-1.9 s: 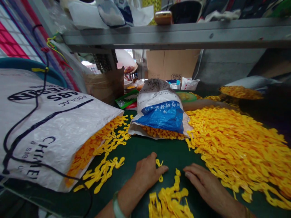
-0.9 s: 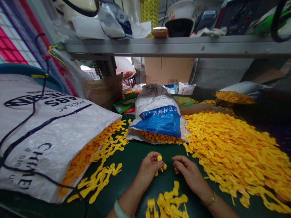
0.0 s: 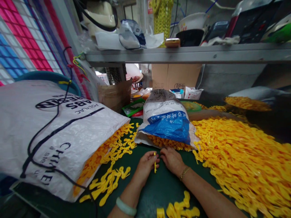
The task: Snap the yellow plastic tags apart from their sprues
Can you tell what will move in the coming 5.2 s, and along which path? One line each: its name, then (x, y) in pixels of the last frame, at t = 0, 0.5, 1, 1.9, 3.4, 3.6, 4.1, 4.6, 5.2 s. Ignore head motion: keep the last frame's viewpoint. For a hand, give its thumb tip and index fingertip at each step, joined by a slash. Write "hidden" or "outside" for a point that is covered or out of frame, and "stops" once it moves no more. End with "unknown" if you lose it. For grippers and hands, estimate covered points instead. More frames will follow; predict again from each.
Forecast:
yellow plastic link with pin: (155, 162) (166, 170) (165, 170) (165, 171) (167, 171) (168, 172) (169, 172) (171, 171) (174, 178)
small yellow plastic roller: hidden (170, 163) (170, 164) (172, 163) (170, 165) (175, 162) (173, 164) (175, 162) (177, 169)
left hand: (158, 155)/(157, 153) (169, 164)/(170, 162) (169, 163)/(170, 161) (169, 163)/(170, 161) (169, 163)/(170, 161) (170, 165)/(172, 160) (170, 165)/(170, 164) (173, 164)/(175, 163) (176, 171)/(179, 168)
right hand: (160, 155)/(159, 152) (172, 165)/(167, 160) (172, 166)/(167, 159) (173, 164)/(169, 162) (172, 167)/(168, 165) (175, 165)/(172, 162) (174, 166)/(171, 166) (175, 164)/(173, 163) (179, 173)/(177, 176)

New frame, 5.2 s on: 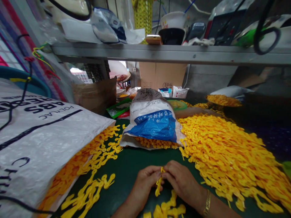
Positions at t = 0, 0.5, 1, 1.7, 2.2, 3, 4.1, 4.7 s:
yellow plastic link with pin: (160, 181) (160, 180) (161, 181) (160, 179) (159, 179) (160, 181) (164, 185) (166, 185)
small yellow plastic roller: (163, 171) (163, 169) (166, 168) (166, 169) (166, 169) (166, 169) (167, 174) (168, 175)
left hand: (162, 173)/(165, 169) (162, 171)/(164, 169) (162, 172)/(164, 167) (160, 170)/(163, 166) (161, 171)/(163, 167) (162, 171)/(165, 166) (166, 177)/(173, 175) (168, 179)/(174, 177)
right hand: (164, 174)/(163, 178) (164, 169)/(163, 173) (166, 171)/(165, 170) (167, 168)/(165, 167) (168, 167)/(165, 166) (167, 171)/(167, 169) (167, 177)/(165, 176) (170, 178)/(165, 177)

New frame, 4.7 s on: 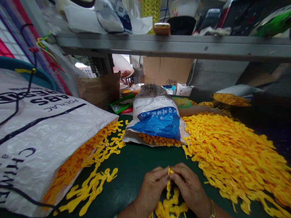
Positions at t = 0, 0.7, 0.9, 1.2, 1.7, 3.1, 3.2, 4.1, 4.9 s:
yellow plastic link with pin: (169, 182) (156, 177) (156, 175) (161, 176) (161, 175) (182, 173) (177, 178) (177, 178) (182, 191)
small yellow plastic roller: (171, 172) (172, 171) (175, 172) (180, 174) (183, 173) (187, 167) (188, 166) (186, 168) (170, 182)
left hand: (171, 176)/(177, 174) (159, 161)/(159, 156) (159, 161)/(159, 156) (159, 162)/(159, 157) (159, 162)/(159, 157) (164, 158)/(167, 158) (165, 151)/(169, 149) (147, 177)/(152, 166) (163, 169)/(162, 164)
right hand: (173, 175)/(168, 174) (173, 167)/(169, 168) (176, 170)/(172, 169) (180, 172)/(177, 170) (182, 172)/(178, 169) (188, 167)/(184, 162) (188, 167)/(184, 163) (187, 168)/(183, 164) (172, 185)/(166, 180)

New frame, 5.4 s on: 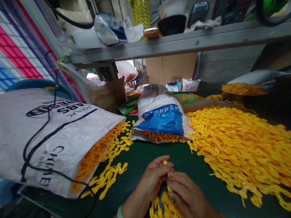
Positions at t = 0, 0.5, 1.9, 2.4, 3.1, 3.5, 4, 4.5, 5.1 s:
yellow plastic link with pin: (168, 174) (168, 170) (177, 179) (177, 179) (178, 178) (164, 169) (164, 170) (162, 174) (162, 174)
small yellow plastic roller: (177, 170) (181, 166) (179, 164) (177, 165) (179, 165) (183, 162) (182, 164) (182, 165) (180, 166)
left hand: (170, 165)/(168, 158) (168, 161)/(168, 155) (176, 168)/(176, 166) (177, 173)/(178, 170) (174, 171)/(175, 169) (167, 162)/(166, 156) (164, 164)/(167, 161) (119, 170)/(122, 165) (127, 168)/(125, 169)
right hand: (175, 195)/(166, 185) (182, 168)/(179, 163) (182, 164)/(179, 160) (180, 166)/(174, 162) (180, 168)/(176, 164) (185, 164)/(181, 159) (185, 165)/(181, 159) (184, 164)/(179, 162) (182, 165)/(178, 162)

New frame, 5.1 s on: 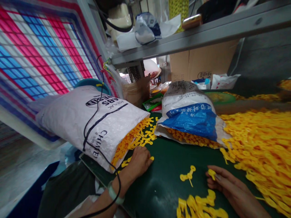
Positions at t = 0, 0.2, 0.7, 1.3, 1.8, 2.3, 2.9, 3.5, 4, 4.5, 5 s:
yellow plastic link with pin: (188, 175) (188, 175) (188, 175) hidden hidden hidden hidden (189, 173) (201, 171) (206, 176) (203, 175)
small yellow plastic roller: (211, 173) (212, 174) (211, 173) (212, 173) (216, 174) (209, 175) (206, 174) (187, 167) (193, 165) (191, 160) (192, 163)
yellow plastic link with pin: hidden hidden (151, 135) (194, 170) (204, 176) (204, 180) (200, 183) (183, 174) (191, 176) stops
left hand: (152, 159)/(151, 160) (155, 156)/(155, 157) (152, 144)/(154, 145) (195, 158)/(200, 160) (206, 174)/(209, 167) (209, 178)/(214, 175) (203, 180)/(207, 171) (186, 171)/(188, 168) (194, 167)/(195, 164) (191, 163)/(192, 158) (191, 165)/(193, 160)
right hand: (216, 173)/(209, 168) (215, 173)/(209, 169) (215, 173)/(208, 169) (214, 176)/(208, 168) (218, 180)/(212, 172) (212, 182)/(206, 174) (211, 177)/(203, 170) (195, 172)/(188, 166) (202, 168)/(198, 163) (203, 167)/(198, 161) (200, 170)/(194, 163)

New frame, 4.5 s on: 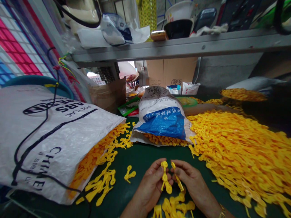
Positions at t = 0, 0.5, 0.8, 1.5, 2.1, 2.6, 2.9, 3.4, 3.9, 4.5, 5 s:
yellow plastic link with pin: (177, 177) (175, 177) (174, 177) (174, 177) (174, 178) (173, 179) (174, 180) (170, 180) hidden hidden hidden
small yellow plastic roller: (165, 164) (165, 167) (165, 167) (166, 168) (165, 167) (166, 168) (166, 170) (166, 172) hidden hidden hidden
yellow plastic link with pin: (165, 178) (165, 179) (165, 179) (167, 181) (166, 180) (167, 181) (166, 183) (165, 186) hidden hidden hidden
yellow plastic link with pin: (130, 174) (130, 174) (130, 174) (130, 174) (130, 174) (130, 174) (130, 174) (130, 174) (130, 173) (148, 163) (165, 164)
yellow plastic link: hidden hidden hidden hidden hidden hidden hidden hidden hidden (194, 148) (188, 159)
left hand: (164, 167)/(165, 161) (164, 168)/(166, 163) (165, 169)/(166, 164) (166, 170)/(169, 166) (165, 169)/(167, 165) (166, 171)/(166, 166) (167, 173)/(168, 168) (167, 175)/(169, 169) (129, 173)/(129, 165) (152, 161)/(149, 165) (168, 155)/(170, 160)
right hand: (174, 168)/(171, 163) (172, 171)/(167, 166) (172, 171)/(167, 165) (172, 170)/(168, 166) (171, 170)/(167, 166) (171, 171)/(166, 166) (171, 173)/(165, 168) (169, 180)/(163, 167) (182, 195)/(175, 196) (196, 160)/(193, 159) (190, 163)/(192, 167)

